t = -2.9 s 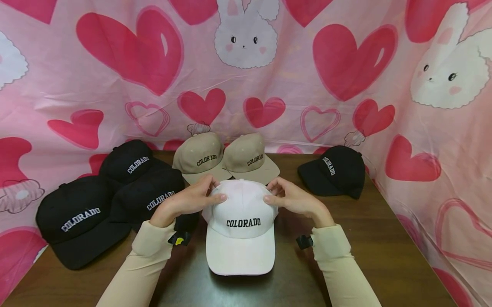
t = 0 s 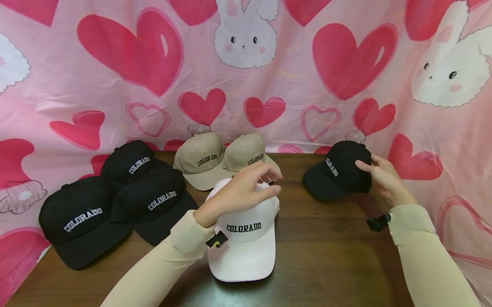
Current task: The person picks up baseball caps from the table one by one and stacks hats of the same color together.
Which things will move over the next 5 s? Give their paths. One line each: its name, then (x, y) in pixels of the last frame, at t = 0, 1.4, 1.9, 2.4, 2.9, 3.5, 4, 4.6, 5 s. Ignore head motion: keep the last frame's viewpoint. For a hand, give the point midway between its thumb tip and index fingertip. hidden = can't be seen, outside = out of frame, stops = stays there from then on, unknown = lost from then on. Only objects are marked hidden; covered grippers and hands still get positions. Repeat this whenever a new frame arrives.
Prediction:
black Colorado baseball cap: (339, 171) (330, 219) (328, 222) (329, 228) stops
left hand: (280, 186) (317, 188) (316, 191) (317, 195) (313, 194) (319, 190) (263, 164) (169, 152) (141, 167)
right hand: (358, 157) (352, 191) (349, 193) (345, 195) (341, 195) (342, 188) (332, 171) (295, 176) (269, 185)

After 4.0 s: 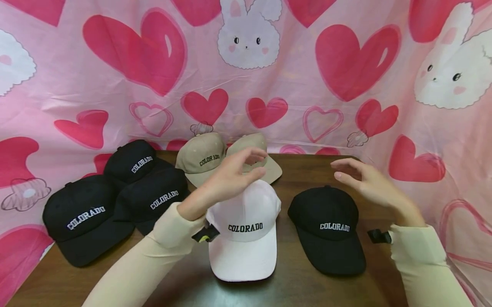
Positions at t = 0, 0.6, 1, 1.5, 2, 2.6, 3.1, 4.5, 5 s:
black Colorado baseball cap: (156, 200) (156, 200) (156, 200) (156, 200) (163, 203) (165, 192) (188, 203) (278, 225) (327, 225)
left hand: (266, 164) (172, 152) (144, 166) (137, 183) (139, 187) (144, 169) (166, 172) (252, 192) (302, 187)
right hand: (335, 172) (298, 177) (271, 185) (253, 187) (254, 186) (248, 176) (236, 168) (299, 185) (348, 185)

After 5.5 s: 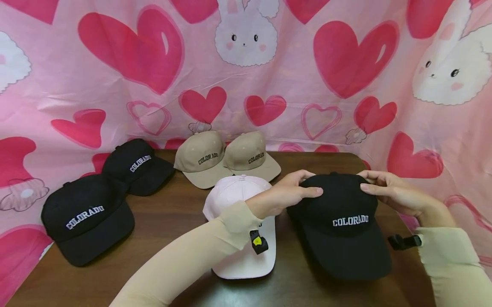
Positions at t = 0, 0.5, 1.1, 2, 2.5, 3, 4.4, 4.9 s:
left hand: (322, 187) (323, 192) (315, 193) (311, 187) (239, 155) (153, 157) unknown
right hand: (361, 187) (358, 195) (353, 198) (358, 188) (348, 175) (312, 174) (238, 196) (234, 196)

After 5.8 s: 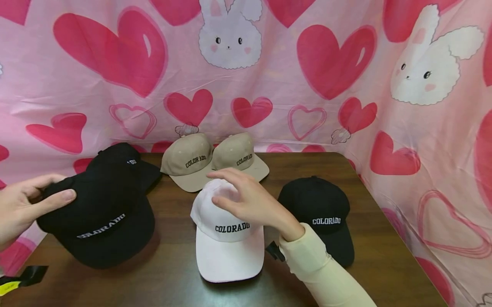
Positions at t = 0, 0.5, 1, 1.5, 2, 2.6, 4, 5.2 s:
black Colorado baseball cap: (99, 219) (139, 233) (173, 242) (200, 237) (248, 225) (310, 220) (326, 225) (321, 225)
left hand: (70, 193) (113, 205) (144, 203) (159, 204) (219, 187) (289, 181) (315, 191) (309, 184)
right hand: (208, 190) (187, 194) (197, 209) (222, 194) (273, 180) (337, 177) (347, 199) (347, 186)

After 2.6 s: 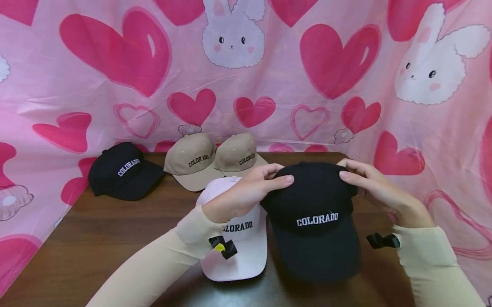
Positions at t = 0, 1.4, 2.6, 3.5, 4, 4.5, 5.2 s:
black Colorado baseball cap: (314, 219) (329, 225) stops
left hand: (292, 180) (318, 190) (312, 184) (243, 155) (182, 153) (133, 155) (94, 163)
right hand: (340, 177) (351, 199) (351, 186) (324, 172) (290, 182) (259, 196) (247, 203)

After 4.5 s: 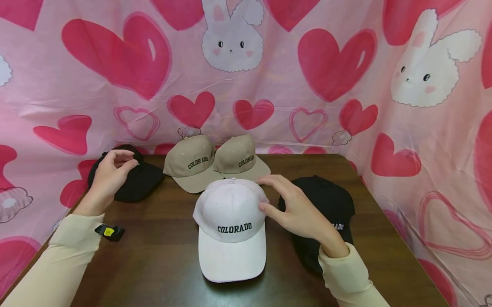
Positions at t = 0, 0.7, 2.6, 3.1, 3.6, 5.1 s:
black Colorado baseball cap: (132, 177) (127, 173) hidden (152, 180) (184, 200) (272, 222)
left hand: (133, 157) (94, 165) unknown
right hand: (258, 197) (247, 204) (248, 194) (247, 183) (241, 177) (302, 185)

